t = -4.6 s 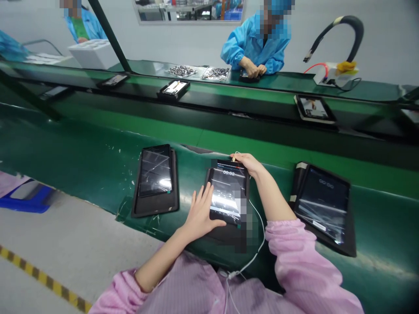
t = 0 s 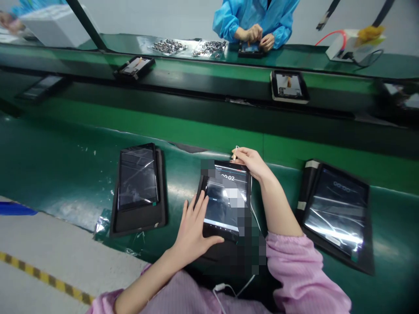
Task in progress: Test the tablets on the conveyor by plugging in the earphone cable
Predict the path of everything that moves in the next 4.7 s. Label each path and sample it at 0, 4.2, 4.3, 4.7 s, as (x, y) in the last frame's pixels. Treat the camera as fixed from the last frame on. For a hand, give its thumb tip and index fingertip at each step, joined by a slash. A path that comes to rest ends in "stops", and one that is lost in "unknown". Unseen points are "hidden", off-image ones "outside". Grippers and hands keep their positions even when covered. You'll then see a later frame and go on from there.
white earphone cable: (259, 229) hidden (266, 262) (262, 263)
left hand: (220, 235)/(207, 195) (223, 220)/(205, 189) (224, 220)/(204, 189) (219, 220)/(205, 190)

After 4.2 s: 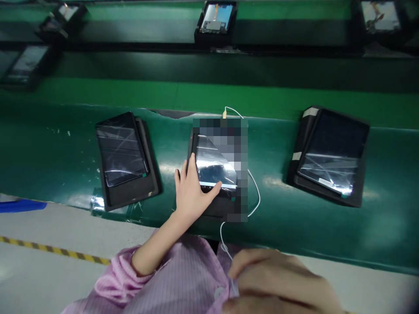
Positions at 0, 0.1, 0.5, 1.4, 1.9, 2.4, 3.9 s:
left hand: (218, 181)/(195, 153) (218, 180)/(195, 153) (213, 180)/(195, 154) (211, 181)/(195, 154) (210, 194)/(193, 164) (212, 204)/(193, 169) (213, 194)/(200, 162)

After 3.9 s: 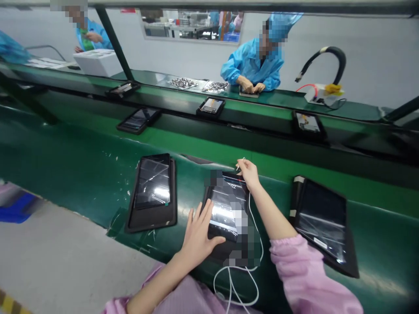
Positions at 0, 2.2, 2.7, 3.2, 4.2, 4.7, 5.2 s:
white earphone cable: (261, 256) hidden (254, 312) (296, 295) (297, 296) (300, 302) (259, 296)
black tablet in foam tray: (228, 214) hidden (102, 184) stops
black tablet with white label in taped foam tray: (323, 222) hidden (249, 226) (255, 226) (254, 227) (255, 230) (252, 233)

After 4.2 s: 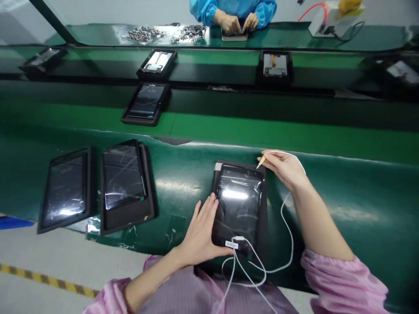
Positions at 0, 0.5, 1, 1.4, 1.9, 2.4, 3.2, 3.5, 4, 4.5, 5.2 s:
white earphone cable: (282, 268) (285, 272) (242, 278) (203, 283) (213, 174) (212, 165) (258, 234) (257, 234) (255, 234) (251, 231) (256, 246)
black tablet with white label in taped foam tray: (239, 208) (240, 210) (237, 213) (151, 190) (98, 193) (103, 194) stops
black tablet: (147, 101) (147, 101) (147, 101) (147, 101) (147, 101) (175, 104) (195, 240) (197, 235) (199, 228) (197, 224) (191, 229)
black foam tray: (147, 105) (147, 105) (147, 105) (147, 105) (147, 105) (176, 109) (200, 244) (200, 239) (204, 229) (206, 224) (202, 230)
left hand: (234, 254)/(217, 198) (233, 261)/(216, 198) (226, 263)/(212, 202) (153, 234)/(122, 196) (102, 217)/(72, 189) (165, 115)/(162, 114) (172, 254)/(178, 238) (185, 255)/(179, 225) (198, 259)/(182, 216) (204, 266)/(182, 212) (168, 205)/(180, 202)

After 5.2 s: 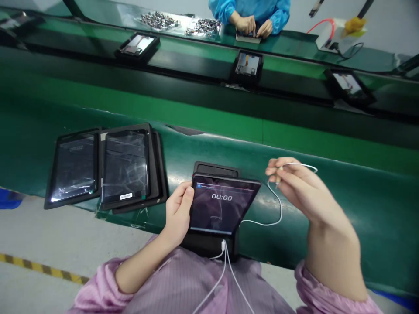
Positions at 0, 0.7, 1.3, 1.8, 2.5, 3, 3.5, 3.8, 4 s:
white earphone cable: (274, 222) (242, 224) (236, 219) (245, 219) (265, 205) (268, 223) (278, 218) (289, 214) (293, 212)
black tablet: (219, 205) (229, 205) (216, 207) (219, 199) (219, 185) (217, 193) (219, 189) (220, 185) (219, 184)
left hand: (190, 186)/(198, 186) (189, 195)/(197, 188) (188, 195)/(195, 187) (194, 180)/(202, 175) (203, 167)/(196, 149) (210, 199)/(195, 169) (211, 192)/(199, 167) (212, 189)/(201, 163) (214, 194)/(201, 164)
right hand: (273, 169)/(276, 167) (269, 177)/(295, 180) (255, 186)/(300, 179) (246, 162)/(271, 157) (225, 274)/(211, 254) (225, 305)/(219, 307) unknown

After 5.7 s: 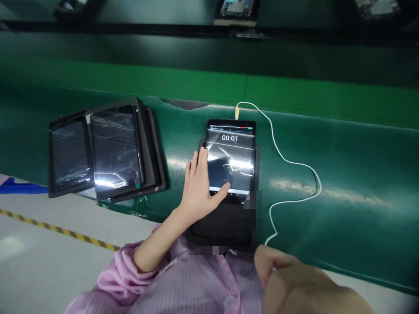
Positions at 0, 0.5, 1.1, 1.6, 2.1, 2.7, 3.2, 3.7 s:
white earphone cable: hidden hidden (321, 190) (322, 191) (321, 190) (322, 186) (290, 208) (286, 155)
left hand: (228, 183)/(208, 147) (228, 183)/(208, 147) (230, 185)/(207, 147) (228, 186)/(206, 147) (226, 185)/(206, 148) (223, 183)/(206, 149) (220, 199)/(201, 163) (223, 206)/(205, 161)

